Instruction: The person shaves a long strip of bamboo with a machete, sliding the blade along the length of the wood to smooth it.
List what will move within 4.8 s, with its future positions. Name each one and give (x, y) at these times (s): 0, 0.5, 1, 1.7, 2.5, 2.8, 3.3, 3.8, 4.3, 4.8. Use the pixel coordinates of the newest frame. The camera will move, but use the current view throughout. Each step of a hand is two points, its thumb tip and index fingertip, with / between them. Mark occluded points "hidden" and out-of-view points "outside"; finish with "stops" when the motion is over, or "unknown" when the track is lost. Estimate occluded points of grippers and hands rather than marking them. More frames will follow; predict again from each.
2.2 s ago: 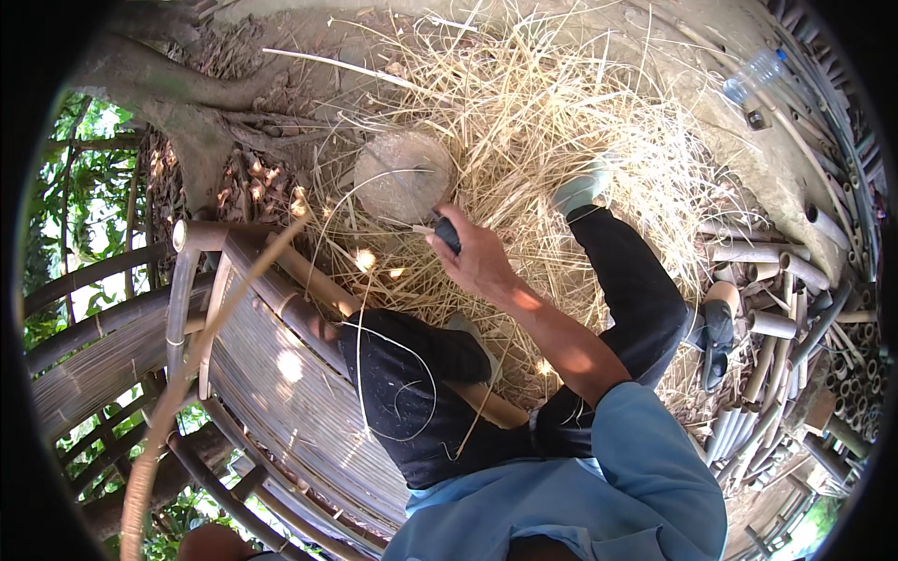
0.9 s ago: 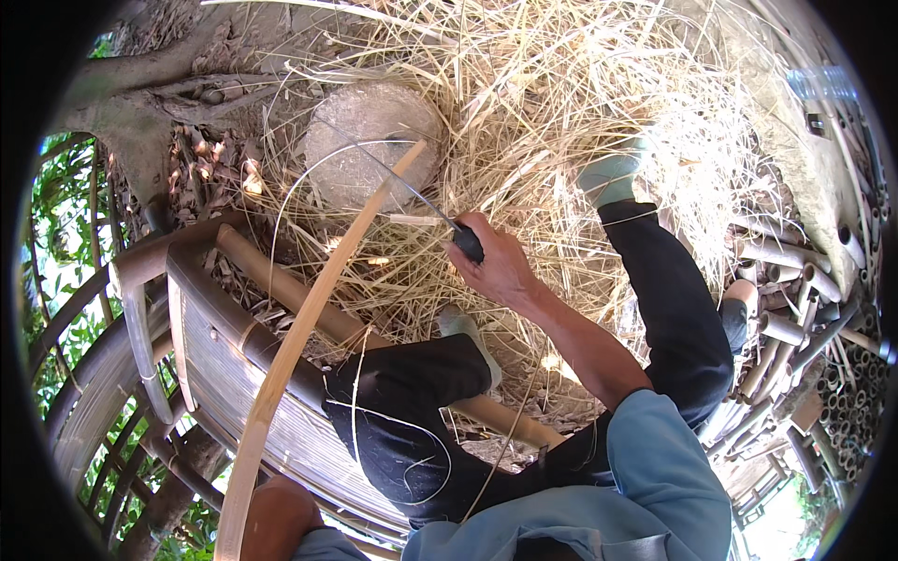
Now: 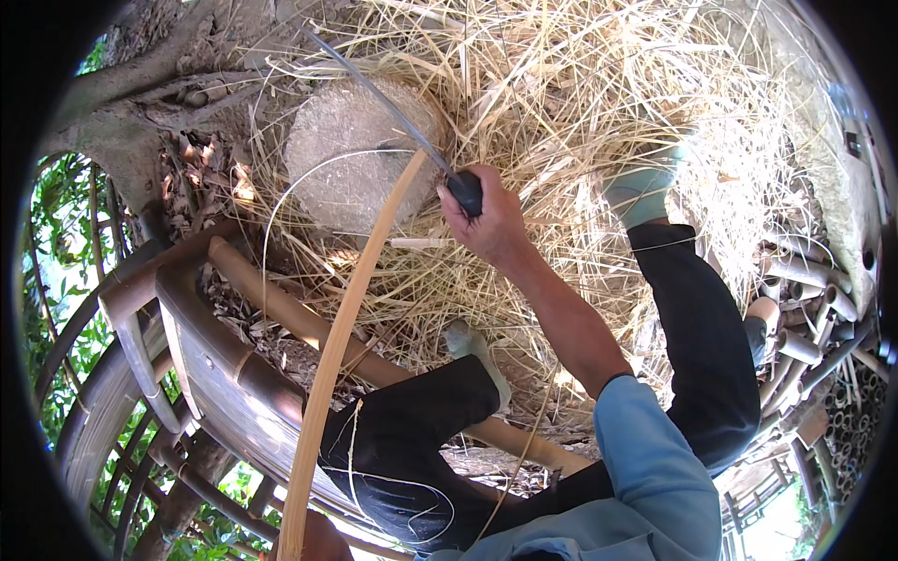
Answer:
machete with black handle: (407, 126) (400, 136) (181, 107) (286, 399) (609, 275) (594, 279) (593, 297) (593, 273) (643, 291) (725, 370)
long bamboo strip: (337, 337) (317, 379) outside (297, 516) (300, 527) (334, 526) (325, 510) (327, 507) hidden hidden
left hand: (183, 338)/(204, 308) (150, 436)/(157, 400) unknown
right hand: (441, 193)/(465, 173) (430, 223)/(461, 200) (415, 363)/(478, 306) (415, 444)/(455, 430) (576, 340)/(590, 325) (568, 345)/(586, 325) (563, 359)/(586, 335) (571, 338)/(592, 319) (603, 359)/(626, 313) (656, 412)/(664, 398)

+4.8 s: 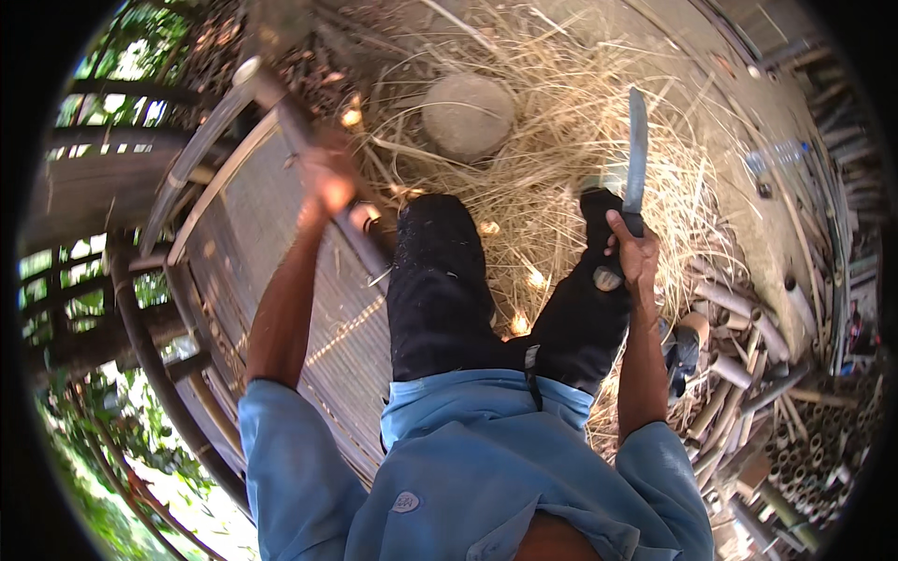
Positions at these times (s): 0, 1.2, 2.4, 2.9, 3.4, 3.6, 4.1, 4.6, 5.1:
machete with black handle: (636, 182) (609, 159) (613, 167) (483, 168) (463, 186) (452, 188) (242, 340) (273, 367) (278, 290)
long bamboo strip with dark skin: hidden hidden hidden hidden (242, 253) (225, 306) (264, 400) (290, 361) (277, 365)
left hand: (361, 162)/(358, 143) (308, 473)/(286, 464) unknown
right hand: (608, 216)/(612, 227) (593, 195)/(598, 202) (591, 204)/(603, 205) (486, 231)/(505, 193) (468, 242)/(480, 207) (467, 243)/(480, 206) (403, 392)/(409, 367) (409, 384)/(407, 367) (397, 372)/(398, 344)

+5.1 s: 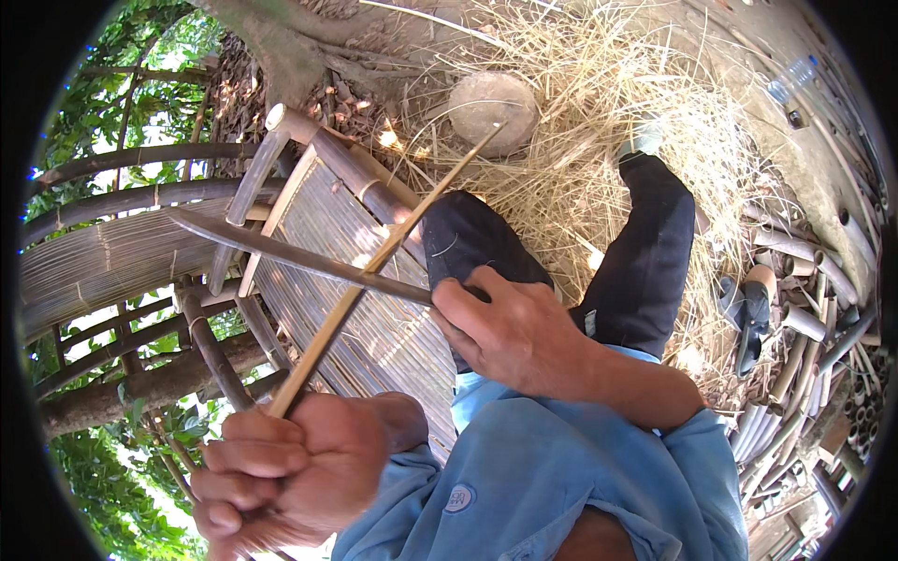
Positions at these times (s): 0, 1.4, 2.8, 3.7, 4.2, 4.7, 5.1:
machete with black handle: (337, 271) (528, 152) (366, 243) (385, 238) (534, 134) (413, 201) (348, 262)
long bamboo strip with dark skin: (334, 323) (341, 233) (338, 318) (347, 274) (356, 241) (316, 284) (333, 306)
left hand: outside/(233, 513) (121, 437)/(134, 420) outside/(228, 511) (187, 508)/(197, 487) (145, 478)/(157, 458) (172, 509)/(148, 473) (209, 540)/(202, 500)
right hand: (451, 335)/(448, 306) (550, 187)/(548, 173) (472, 316)/(464, 298) (488, 246)/(490, 238) (557, 175)/(554, 155) (479, 240)/(487, 224) (465, 325)/(465, 301)

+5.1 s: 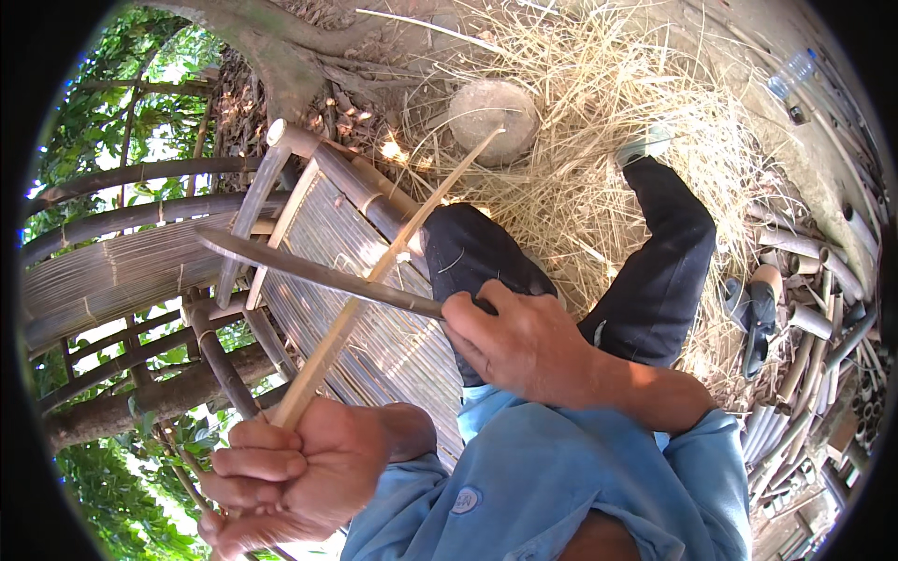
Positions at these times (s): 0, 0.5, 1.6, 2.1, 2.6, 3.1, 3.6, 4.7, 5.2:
machete with black handle: (351, 285) (435, 192) (488, 198) (385, 281) (421, 232) (452, 174) (494, 156) (483, 183) (497, 157)
long bamboo strip with dark skin: (337, 334) (353, 301) (342, 287) (375, 342) (382, 327) (381, 270) (369, 272) (404, 262) (414, 225)
left hand: (227, 554)/(218, 517) (217, 545)/(216, 512) (199, 557)/(204, 514) outside/(283, 550) outside outside/(240, 526) outside/(212, 528) outside/(265, 560) (208, 546)/(214, 504)
right hand: (468, 343)/(467, 321) (496, 270)/(502, 258) (513, 230)/(525, 210) (500, 348)/(499, 333) (506, 306)/(505, 284) (513, 216)/(517, 208) (524, 204)/(533, 189) (539, 223)/(544, 210) (527, 190)/(529, 179)

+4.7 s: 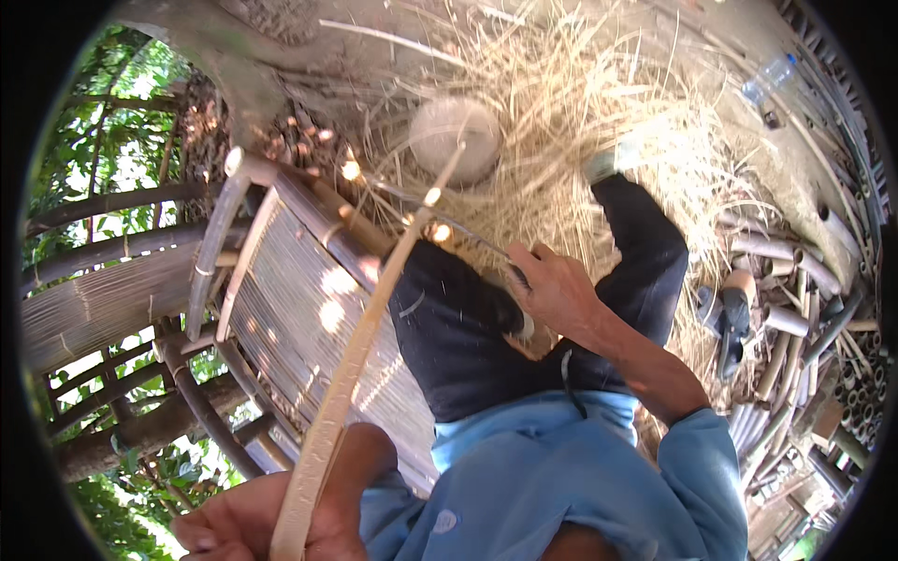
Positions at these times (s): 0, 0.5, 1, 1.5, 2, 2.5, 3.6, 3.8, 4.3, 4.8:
machete with black handle: (446, 222) (462, 183) (481, 162) (497, 139) (468, 142) (433, 178) (480, 135) (444, 162) (446, 148) (490, 138)
long bamboo strip with dark skin: (363, 337) (376, 274) (403, 201) (427, 201) (439, 206) (433, 214) (340, 207) (362, 175) (367, 183) (355, 205)
left hand: outside outside (193, 336)/(229, 306) (200, 249)/(248, 220) (220, 193)/(262, 185) (202, 201)/(242, 197) (142, 277)/(181, 265) (181, 243)/(240, 225) (158, 263)/(204, 247) (158, 274)/(186, 281)
right hand: (505, 262)/(510, 248) (494, 218)/(496, 206) (511, 196)/(516, 183) (513, 173)/(522, 166) (499, 173)/(508, 167) (495, 180)/(500, 175) (504, 174)/(510, 166) (471, 187)/(472, 174) (478, 181)/(484, 178) (502, 166)/(510, 164)

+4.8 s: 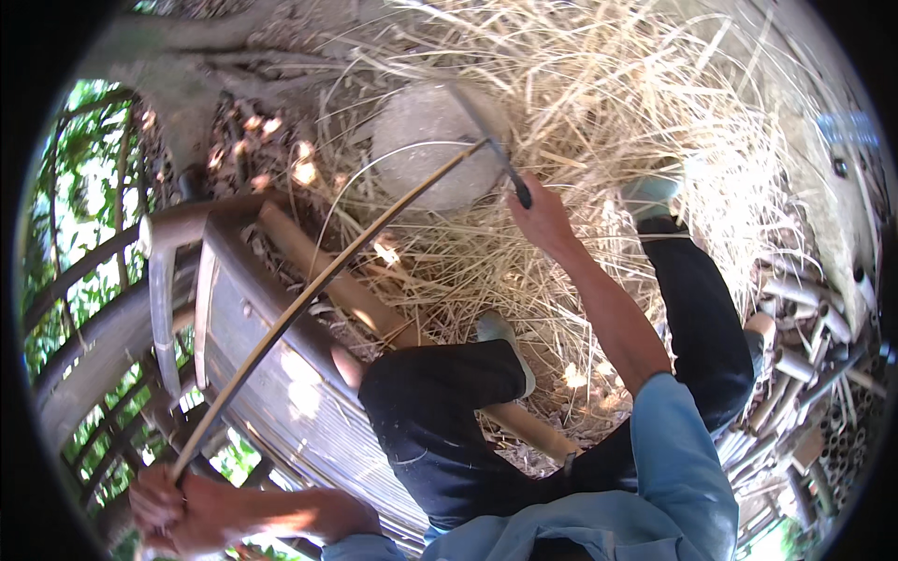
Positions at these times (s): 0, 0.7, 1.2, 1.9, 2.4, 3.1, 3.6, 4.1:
machete with black handle: (494, 143) (593, 145) (557, 104) (496, 114) (509, 84) (508, 125) (499, 115) (523, 116)
long bamboo strip with dark skin: (297, 306) (350, 307) (348, 237) (344, 232) (331, 247) (326, 253) (328, 248) (328, 245)
left hand: (142, 534)/(164, 528) (285, 359)/(286, 372) (397, 197)/(388, 194) (383, 199)/(375, 195) (386, 201)/(377, 199) (388, 191)/(383, 189) (388, 197)/(380, 192) (391, 198)/(381, 194)
right hand: (510, 190)/(522, 183) (536, 168)/(562, 176) (548, 175)/(563, 159) (511, 168)/(529, 158) (504, 159)/(530, 141) (514, 164)/(530, 162) (514, 173)/(531, 168) (522, 169)/(537, 158)

